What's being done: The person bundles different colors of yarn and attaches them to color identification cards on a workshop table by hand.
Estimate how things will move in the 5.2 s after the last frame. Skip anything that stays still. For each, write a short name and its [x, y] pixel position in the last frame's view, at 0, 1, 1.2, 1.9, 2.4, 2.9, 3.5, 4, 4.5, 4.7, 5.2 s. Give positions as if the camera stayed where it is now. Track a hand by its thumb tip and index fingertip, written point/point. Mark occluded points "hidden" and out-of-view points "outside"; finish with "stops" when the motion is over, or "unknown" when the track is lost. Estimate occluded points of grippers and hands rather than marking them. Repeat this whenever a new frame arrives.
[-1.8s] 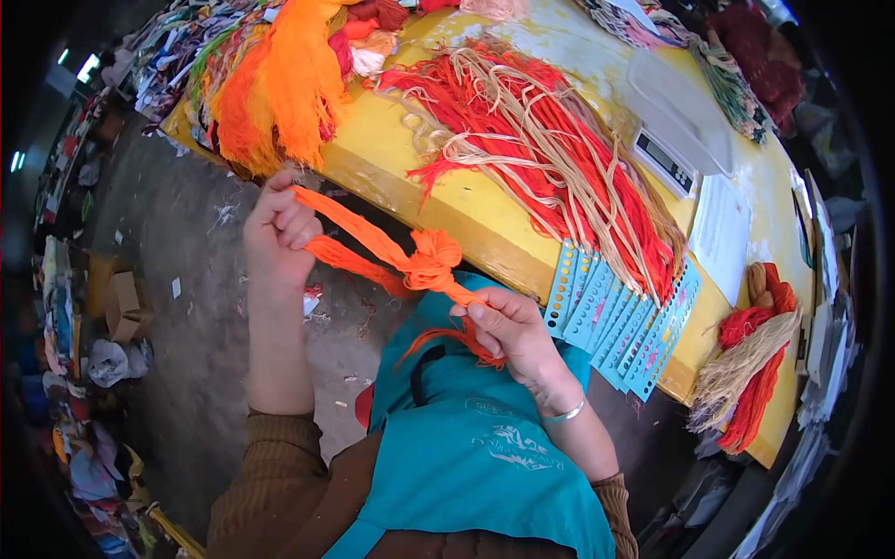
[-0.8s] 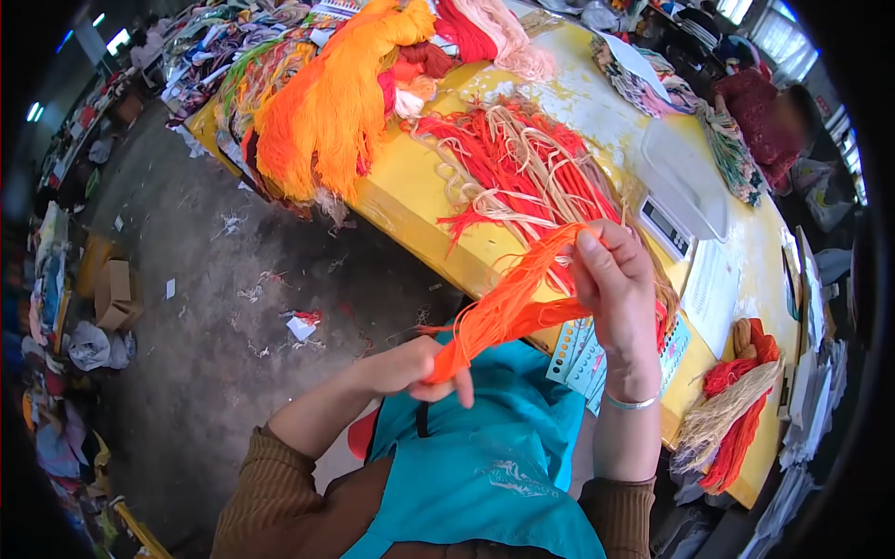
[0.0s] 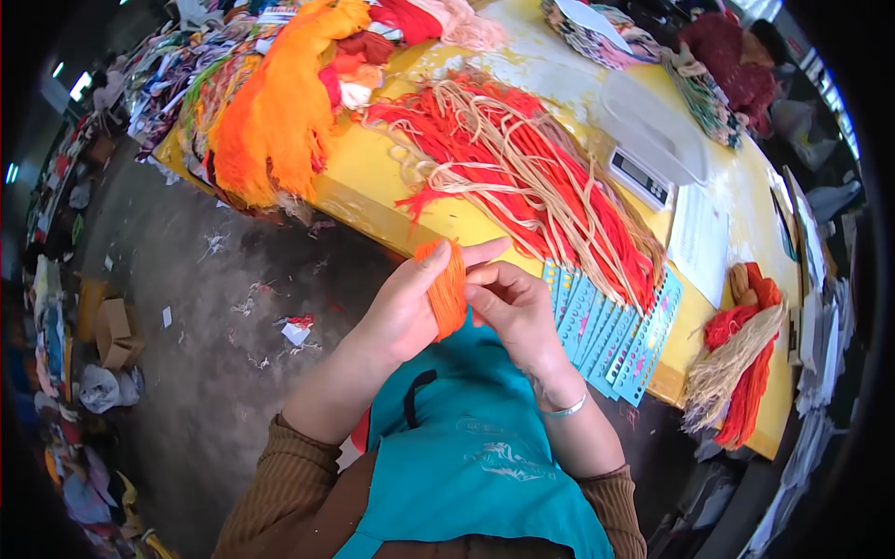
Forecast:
orange yarn hank: [446, 291] [481, 288] [482, 287] [488, 287] [486, 289] [482, 289] [482, 288] [366, 291] [274, 304] [258, 272] [220, 249]
thin orange yarn bundle: hidden hidden hidden hidden hidden hidden hidden [572, 272] [670, 309] [686, 320] [738, 333]
left hand: [437, 238]/[495, 248] [509, 299]/[519, 281] [514, 303]/[519, 281] [516, 303]/[522, 283] [513, 302]/[519, 285] [512, 304]/[519, 284] [513, 304]/[517, 281] [306, 222]/[300, 246] [183, 248]/[190, 259] [229, 219]/[234, 228] [191, 243]/[189, 236]

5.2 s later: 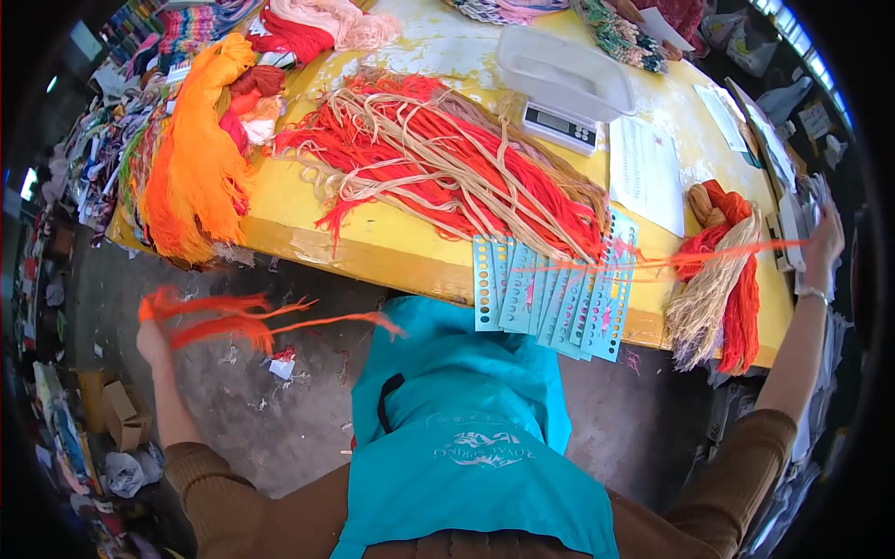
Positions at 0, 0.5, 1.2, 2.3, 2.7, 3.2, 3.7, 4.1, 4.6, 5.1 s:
orange yarn hank: [182, 310] [250, 311] [413, 263] [424, 253] [434, 239] [415, 234] [444, 241] [357, 272] [302, 222] [277, 181]
thin orange yarn bundle: [713, 256] [671, 269] [601, 271] [606, 271] [609, 271] [602, 271] [602, 272] [409, 217] [380, 187] [362, 184]
blue perforated yarn card: [485, 284] [485, 284] [485, 284] [499, 287] [500, 286] [497, 289] [496, 298] [497, 294] [399, 250] [403, 262]
left hand: [154, 313]/[152, 306] [253, 296]/[274, 264] [462, 247]/[466, 258] [475, 250]/[476, 243] [479, 245]/[484, 249] [461, 241]/[462, 246] [484, 255]/[481, 258] [384, 199]/[363, 214] [333, 137]/[319, 157] [315, 177]/[310, 177]
right hand: [827, 202]/[822, 198] [655, 193]/[643, 175] [488, 252]/[485, 247] [493, 243]/[494, 241] [491, 242]/[493, 239] [482, 252]/[491, 243] [481, 241]/[484, 231] [484, 249]/[488, 235] [471, 260]/[481, 238] [423, 308]/[416, 261]

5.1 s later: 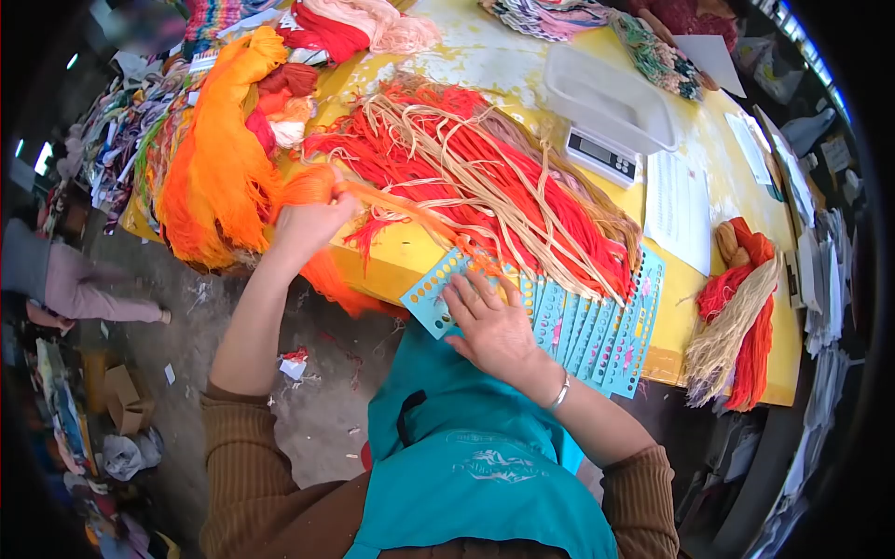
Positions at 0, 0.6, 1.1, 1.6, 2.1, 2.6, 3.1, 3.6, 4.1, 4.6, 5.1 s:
orange yarn hank: [308, 196] [280, 202] [289, 236] [408, 312] [423, 341] [422, 332] [415, 344] [447, 346] [437, 330] stops
thin orange yarn bundle: [401, 208] [377, 188] [429, 218] stops
blue perforated yarn card: [439, 293] [444, 291] [456, 290] [495, 308] [520, 319] stops
left hand: [349, 195]/[344, 194] [282, 111]/[274, 125] [300, 161]/[303, 164] [452, 324]/[454, 311] [418, 298]/[452, 289] [386, 325]/[428, 329] [412, 315]/[445, 305] [462, 332]/[490, 321] [476, 339]/[478, 313] [478, 341]/[476, 308] [479, 341]/[477, 306]
right hand: [454, 340]/[451, 292] [469, 339]/[461, 295] [473, 333]/[464, 295] [546, 358]/[543, 327] [500, 378]/[512, 343] [436, 360]/[420, 338] [443, 376]/[444, 349] [501, 341]/[494, 341] stops

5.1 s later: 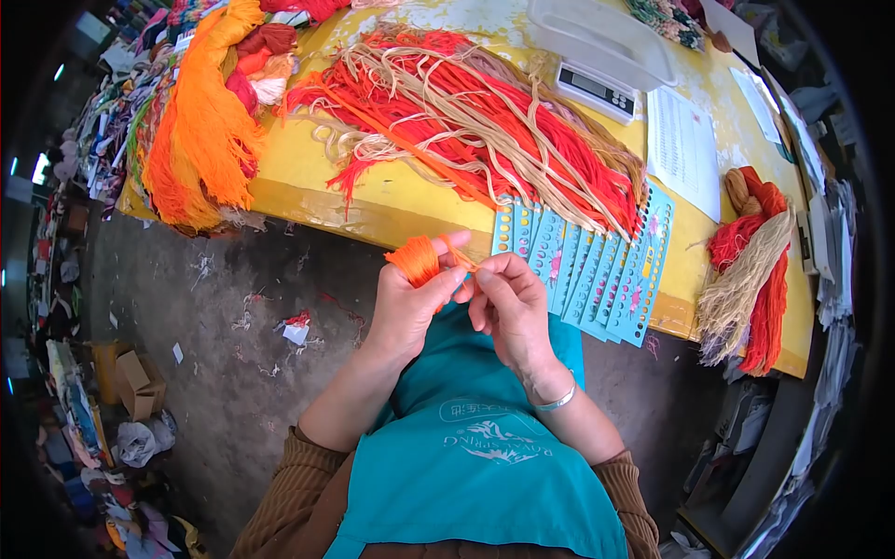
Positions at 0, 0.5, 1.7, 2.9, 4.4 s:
orange yarn hank: [417, 260] [434, 281] [416, 262] [421, 262] [447, 229]
thin orange yarn bundle: hidden hidden hidden [474, 266] [660, 243]
blue perforated yarn card: [522, 232] [522, 232] [522, 232] [522, 232] [551, 285]
left hand: [462, 272]/[460, 235] [432, 249]/[474, 251] [449, 280]/[459, 252] [449, 281]/[460, 262] [520, 237]/[530, 222]
right hand: [485, 272]/[480, 271] [468, 274]/[464, 270] [483, 266]/[481, 268] [475, 284]/[477, 284] [541, 254]/[533, 175]

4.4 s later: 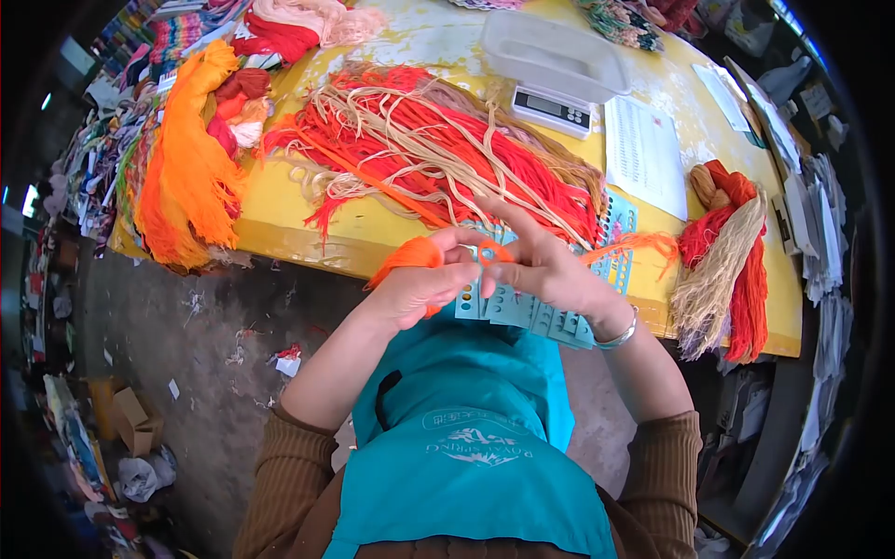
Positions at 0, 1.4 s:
orange yarn hank: [408, 259] [431, 236]
left hand: [473, 260]/[485, 245] [485, 235]/[488, 233]
right hand: [492, 273]/[481, 202] [501, 233]/[502, 229]

